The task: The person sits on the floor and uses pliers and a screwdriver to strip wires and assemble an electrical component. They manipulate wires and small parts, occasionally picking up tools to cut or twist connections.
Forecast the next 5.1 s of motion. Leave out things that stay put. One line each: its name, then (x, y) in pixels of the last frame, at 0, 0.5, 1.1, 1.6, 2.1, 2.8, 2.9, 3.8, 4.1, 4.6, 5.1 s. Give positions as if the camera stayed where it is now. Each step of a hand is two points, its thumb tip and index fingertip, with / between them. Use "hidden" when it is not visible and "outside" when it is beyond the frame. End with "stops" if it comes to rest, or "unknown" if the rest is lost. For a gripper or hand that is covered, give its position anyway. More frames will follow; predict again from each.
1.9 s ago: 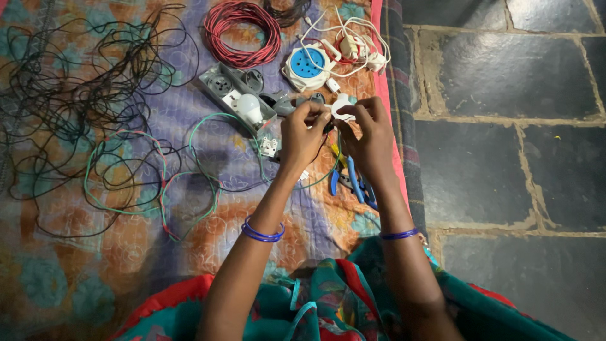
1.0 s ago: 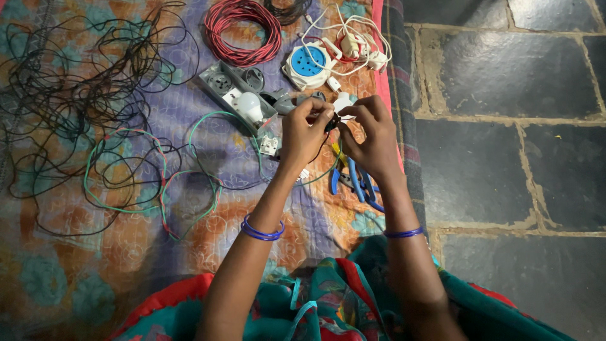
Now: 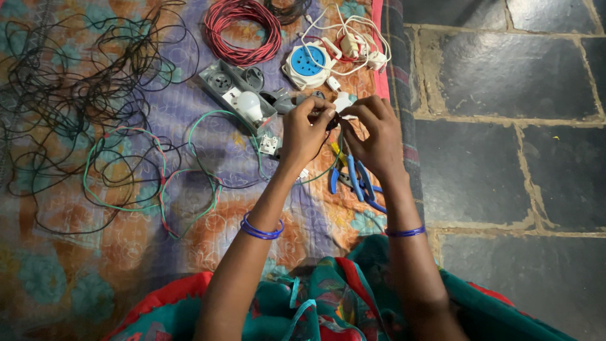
small black electrical component with attached wires: (332, 121) (332, 121) (333, 121) (330, 122) (327, 118) (325, 118) stops
left hand: (332, 110)/(331, 108) (331, 110)/(331, 107) (333, 112)/(333, 108) (330, 111)/(330, 108) (324, 105)/(324, 106) (319, 105)/(325, 100) (319, 106)/(323, 104) (316, 104)/(320, 105) (318, 105)/(321, 107) stops
right hand: (343, 123)/(346, 114) (341, 125)/(349, 112) (340, 119)/(349, 116) (342, 124)/(345, 116) (346, 121)/(347, 123) (344, 120)/(346, 126) (343, 121)/(346, 126) (346, 123)/(351, 113) (341, 128)/(340, 120) (344, 119)/(344, 139) (339, 123)/(340, 117)

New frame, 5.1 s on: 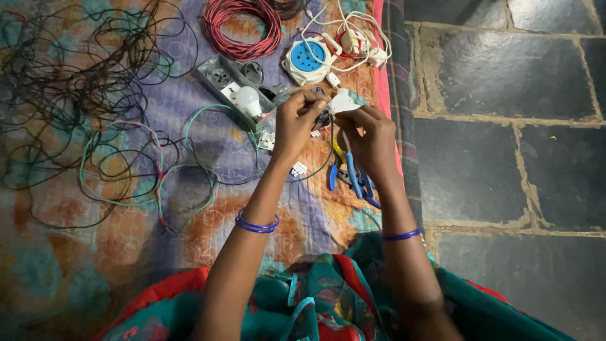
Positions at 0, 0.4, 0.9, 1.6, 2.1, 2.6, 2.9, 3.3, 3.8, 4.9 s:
small black electrical component with attached wires: (323, 115) (319, 113) (300, 99) (301, 98) (302, 98) (303, 93) (303, 94) (301, 92) (298, 89) (309, 93)
blue-handled wire stripper: (339, 170) (339, 170) (340, 155) (341, 138) (334, 178) (331, 175) (338, 154) (353, 110) (337, 127) (343, 117)
cutting pliers with light blue handles: (351, 163) (351, 163) (351, 163) (355, 159) (348, 149) (349, 159) stops
small yellow screwdriver: (337, 148) (337, 148) (337, 148) (351, 141) (348, 134) stops
left hand: (322, 104)/(324, 104) (318, 99)/(320, 100) (299, 85)/(300, 83) (299, 87)/(302, 87) (299, 87)/(302, 86) (299, 82)/(300, 82) (300, 82)/(303, 82) (298, 79)/(300, 79) (294, 74)/(297, 74) (311, 80)/(313, 80)
right hand: (340, 121)/(340, 115) (362, 108)/(355, 115) (327, 170)/(335, 173) (365, 130)/(363, 133) (342, 164)/(358, 149) (310, 198)/(337, 158) (328, 181)/(356, 153) (382, 126)/(346, 117) (330, 159)/(348, 110) (345, 151)/(352, 109)

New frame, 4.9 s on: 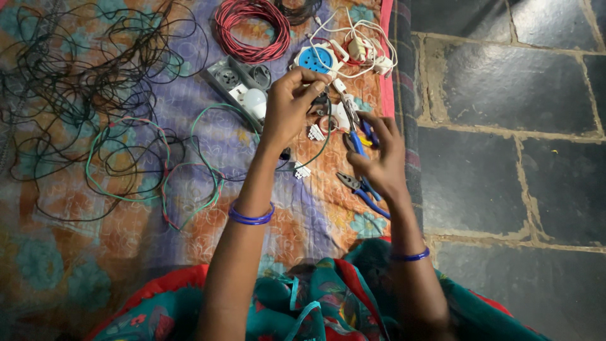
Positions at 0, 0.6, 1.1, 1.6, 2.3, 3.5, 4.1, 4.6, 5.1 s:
small black electrical component with attached wires: (320, 97) (303, 97) (316, 102) (318, 103) (319, 105) (314, 99) (319, 106) (322, 111) (322, 112)
blue-handled wire stripper: (353, 121) (370, 120) (348, 119) (351, 121) (351, 141) (330, 176) stops
left hand: (322, 83)/(324, 84) (302, 81)/(304, 79) (317, 88)/(314, 87) (320, 87)/(317, 85) (321, 91)/(323, 88) (314, 80)/(316, 79) (319, 88)/(320, 87) (326, 98)/(329, 94) (322, 98)/(324, 96)
right hand: (353, 155)/(361, 114) (362, 152)/(385, 103) (357, 156)/(361, 102) (362, 142)/(364, 104) (368, 164)/(350, 151) (321, 118)/(336, 93) (322, 117)/(329, 103) (337, 112)/(336, 118) (341, 116)/(336, 125)

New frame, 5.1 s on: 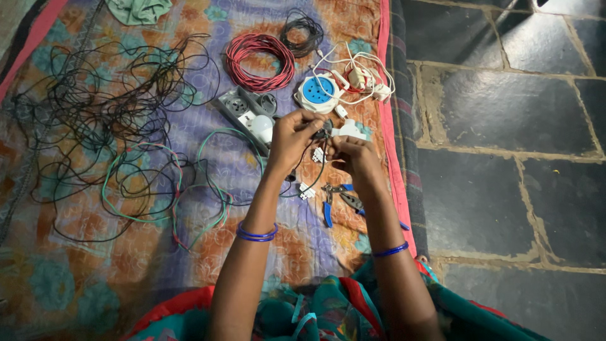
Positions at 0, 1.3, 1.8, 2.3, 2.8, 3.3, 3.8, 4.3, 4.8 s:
right hand: (338, 138)/(334, 147) (336, 135)/(333, 141) (341, 137)/(346, 129) (335, 137)/(336, 132) (351, 131)/(344, 148) (334, 145)/(337, 130) (338, 138)/(335, 146) (354, 132)/(342, 147) (337, 140)/(343, 139)

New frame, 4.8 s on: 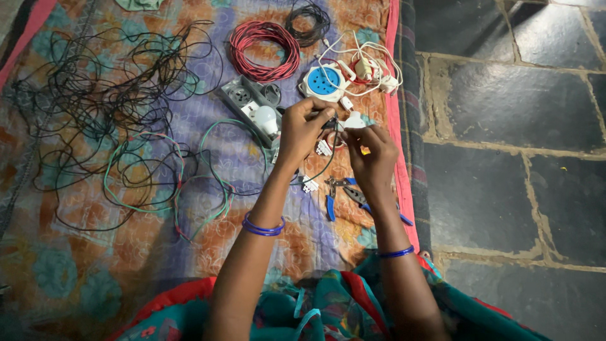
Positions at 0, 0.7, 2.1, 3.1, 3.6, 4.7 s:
small black electrical component with attached wires: (331, 123) (328, 123) (331, 127) (333, 129) (336, 132) (339, 133)

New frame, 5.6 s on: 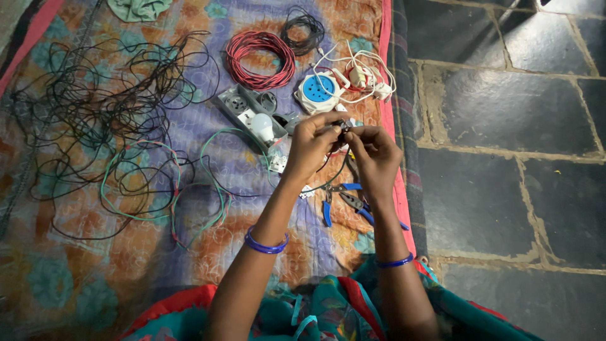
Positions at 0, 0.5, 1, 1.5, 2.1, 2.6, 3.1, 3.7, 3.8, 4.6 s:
small black electrical component with attached wires: (341, 132) (347, 134) (348, 129) (349, 129) (353, 129) (354, 128) (352, 128) (350, 133) stops
left hand: (340, 130)/(349, 116) (346, 132)/(345, 129) (340, 128)/(339, 125) (338, 130)/(339, 128) (359, 145)/(352, 123) (349, 131)/(348, 125) (351, 132)/(353, 117) (346, 127)/(348, 122) stops
right hand: (350, 135)/(353, 132) (354, 134)/(358, 132) (362, 135)/(367, 127) (354, 138)/(360, 125) (361, 136)/(365, 130) (357, 135)/(363, 127) (358, 137)/(363, 128) (354, 139)/(363, 130) (354, 139)/(363, 130) (344, 136)/(354, 118)

